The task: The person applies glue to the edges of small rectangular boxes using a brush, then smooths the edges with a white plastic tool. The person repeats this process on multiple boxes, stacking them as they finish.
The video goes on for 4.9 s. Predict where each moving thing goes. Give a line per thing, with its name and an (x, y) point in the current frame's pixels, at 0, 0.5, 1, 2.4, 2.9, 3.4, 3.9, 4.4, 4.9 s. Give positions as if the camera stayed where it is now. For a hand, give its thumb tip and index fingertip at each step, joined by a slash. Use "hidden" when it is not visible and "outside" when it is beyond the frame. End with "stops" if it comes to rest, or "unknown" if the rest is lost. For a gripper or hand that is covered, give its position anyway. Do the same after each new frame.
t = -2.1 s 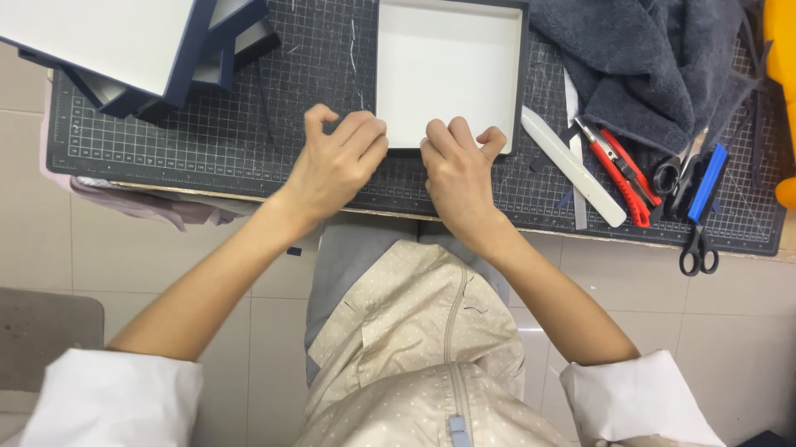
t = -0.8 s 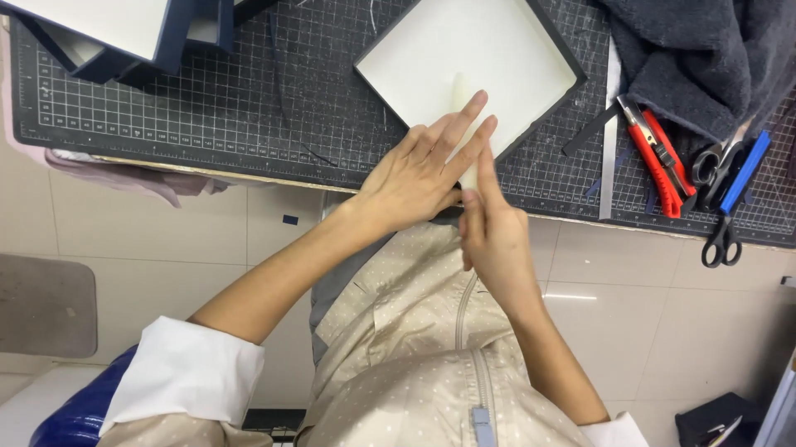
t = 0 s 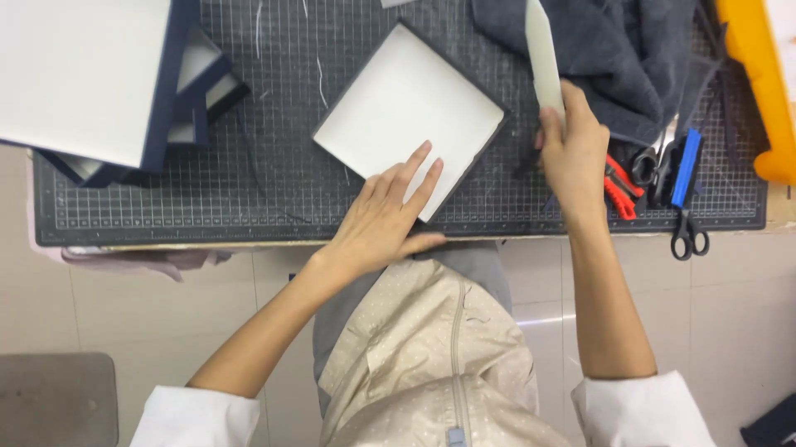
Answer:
black box with white interior: (409, 122) (407, 124) (405, 117) (473, 132) (479, 123) (474, 130) (475, 132) (477, 139) (471, 139)
white plastic bone folder: (545, 65) (547, 84) (560, 106) (524, 173) (505, 200) (516, 172) (535, 151) (520, 201) (505, 223)
left hand: (445, 236)/(444, 159) (379, 94)/(369, 24) (330, 93)/(368, 25) (512, 138)/(553, 44) (511, 134)/(551, 38) (509, 133)/(551, 42) (503, 132)/(546, 47) (516, 129)/(523, 71) (516, 123)/(517, 71)
right hand: (543, 112)/(543, 85) (511, 99)/(504, 114) (542, 112)/(511, 119) (492, 175)/(484, 144) (480, 181)/(476, 158) (493, 154)/(489, 136) (518, 147)/(504, 133) (497, 198)/(477, 179) (464, 212)/(455, 209)

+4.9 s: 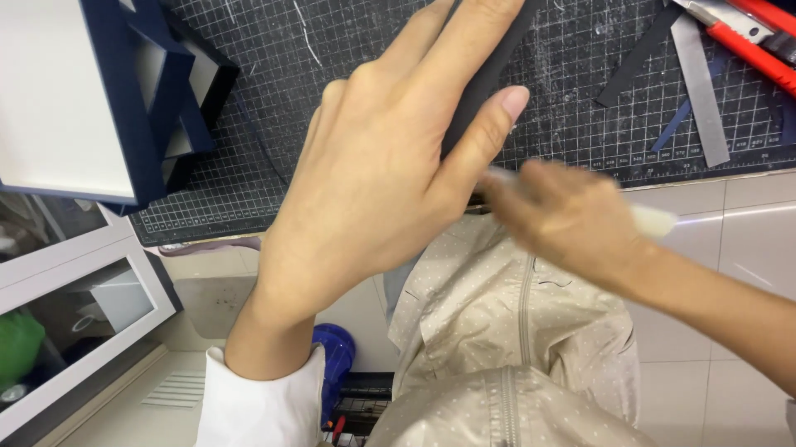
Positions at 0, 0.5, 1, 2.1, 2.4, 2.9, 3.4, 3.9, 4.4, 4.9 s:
black box with white interior: (470, 106) (484, 118) (484, 120) (459, 109) (454, 106) (480, 70) outside (65, 80) stops
white plastic bone folder: (566, 196) (566, 224) (578, 248) (557, 221) (549, 210) (541, 221) outside outside outside outside
left hand: (517, 89)/outside (522, 90)/outside (523, 90)/outside (522, 84)/outside (528, 82)/outside (499, 90)/outside outside outside outside (569, 61)/outside
right hand: (513, 175)/(499, 173) (519, 203)/(509, 226) (508, 226)/(507, 241) (485, 202)/(494, 216) (491, 198)/(493, 193) (486, 217)/(471, 188) outside outside outside unknown

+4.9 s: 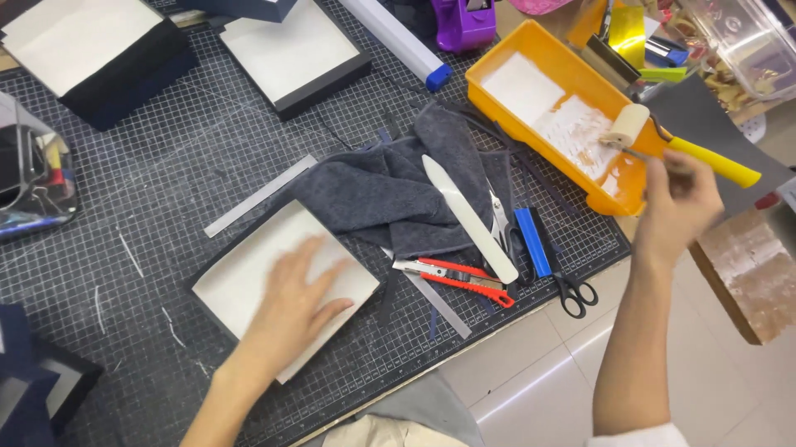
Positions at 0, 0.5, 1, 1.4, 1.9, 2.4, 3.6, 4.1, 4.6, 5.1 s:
black box with white interior: (286, 288) (274, 275) (279, 271) (275, 278) (273, 279) (267, 282) (278, 280) (278, 278) (281, 278) (261, 293)
wooden glue brush: (653, 160) (606, 108) (593, 113) (624, 131) (672, 160) (415, 310) (405, 322) (403, 331) (360, 395) (409, 322)
left hand: (351, 308)/(347, 260) (336, 325)/(296, 222) (325, 319)/(277, 215) (377, 301)/(374, 276) (386, 326)/(378, 268) (325, 387)/(278, 333) (324, 372)/(279, 327) (323, 371)/(281, 327) (326, 376)/(279, 328) (314, 391)/(267, 336)
right hand: (649, 163)/(652, 155) (597, 103)/(586, 117) (595, 105)/(587, 125) unknown

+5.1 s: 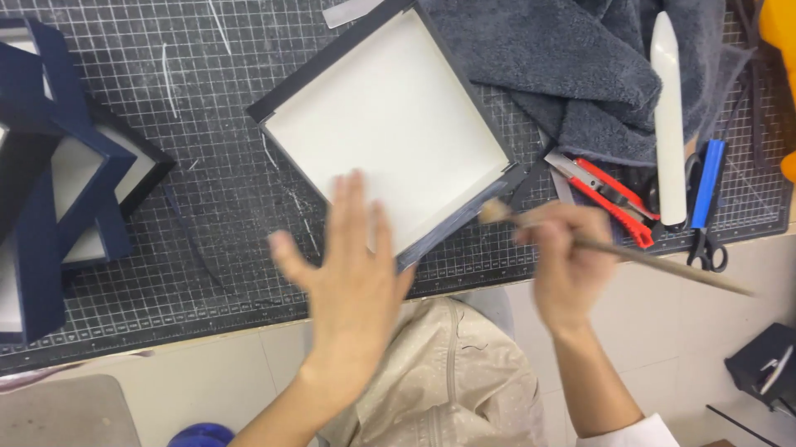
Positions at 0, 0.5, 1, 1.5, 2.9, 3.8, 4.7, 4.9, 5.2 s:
black box with white interior: (391, 139) (389, 139) (386, 136) (388, 138) (412, 151) (407, 159) (407, 172) stops
wooden glue brush: (616, 251) (605, 213) (618, 224) (637, 212) outside hidden (591, 307) (582, 272) (631, 239)
left hand: (416, 270)/(387, 197) (449, 233)/(421, 173) (479, 205)/(423, 175) (492, 209)/(432, 166) (341, 54)/(329, 49) (512, 299)/(530, 269) (435, 274)/(404, 227) stops
right hand: (543, 216)/(534, 224) (548, 183)/(541, 193) (566, 181)/(558, 188) (575, 170)/(563, 178) outside unknown

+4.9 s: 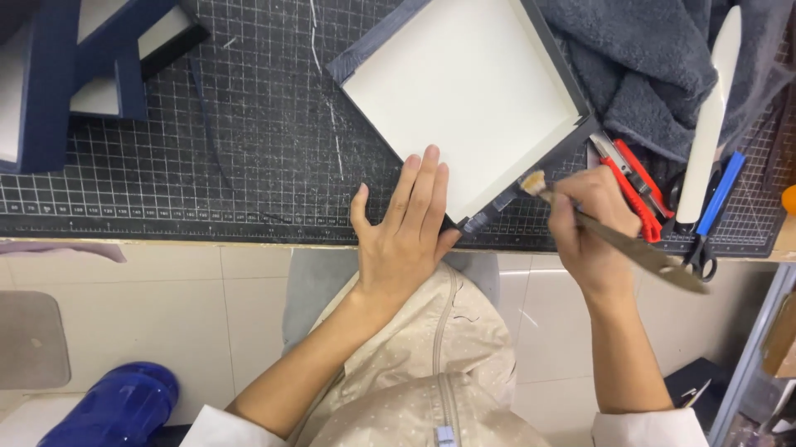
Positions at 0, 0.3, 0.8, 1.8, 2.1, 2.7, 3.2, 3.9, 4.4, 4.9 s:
black box with white interior: (460, 99) (459, 103) (461, 98) (459, 101) (462, 97) (466, 101) (454, 90) (465, 89) (475, 88) (475, 91)
wooden glue brush: (614, 238) (669, 214) (593, 293) (571, 276) (639, 241) (681, 211) (649, 200) (695, 184) (676, 197) (696, 181)
left hand: (460, 216)/(441, 164) (458, 216)/(439, 164) (465, 230)/(442, 163) (443, 216)/(441, 163) (443, 216)/(440, 161) (447, 222)/(441, 181) (512, 195)/(507, 124) (504, 175)/(527, 93) (550, 165)/(545, 80) (572, 170)/(539, 83)
right hand: (570, 189)/(567, 200) (598, 170)/(591, 181) (526, 248)/(523, 249) (537, 223)/(524, 231) (589, 212)/(582, 211) (639, 156)/(624, 169) (612, 157)/(601, 156) (644, 143)/(621, 153) (636, 148)/(612, 155) (648, 144)/(619, 161)

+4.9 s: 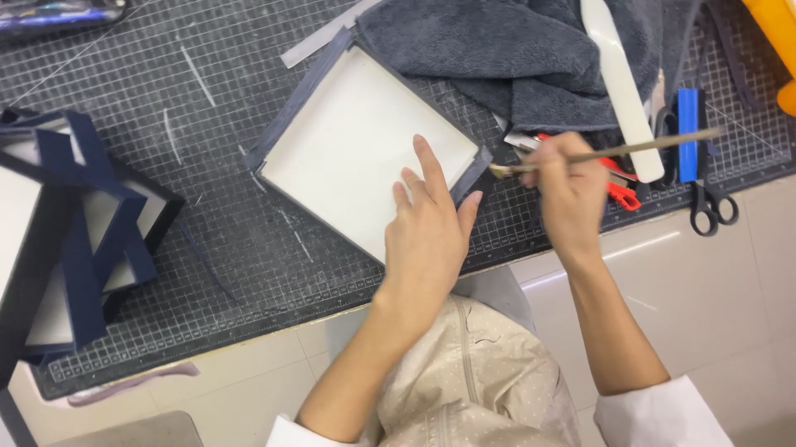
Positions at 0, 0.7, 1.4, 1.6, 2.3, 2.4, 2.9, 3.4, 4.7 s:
black box with white interior: (368, 161) (360, 167) (364, 162) (369, 163) (359, 153) (361, 150) (361, 161) (353, 158) (349, 153)
white plastic bone folder: (622, 84) (622, 84) (622, 84) (622, 84) (657, 62) (672, 94) (395, 312) (519, 150) (523, 195)
wooden glue brush: (606, 153) (478, 303) (765, 121) outside hidden hidden hidden hidden hidden
left hand: (479, 189)/(415, 134) (396, 196)/(390, 147) (455, 220)/(412, 148) (484, 222)/(454, 147) (423, 217)/(408, 187) (417, 227)/(402, 191) (365, 137)/(406, 164) (387, 256)/(401, 194) (383, 230)/(387, 232)
right hand: (544, 139)/(529, 161) (438, 258)/(435, 274) unknown

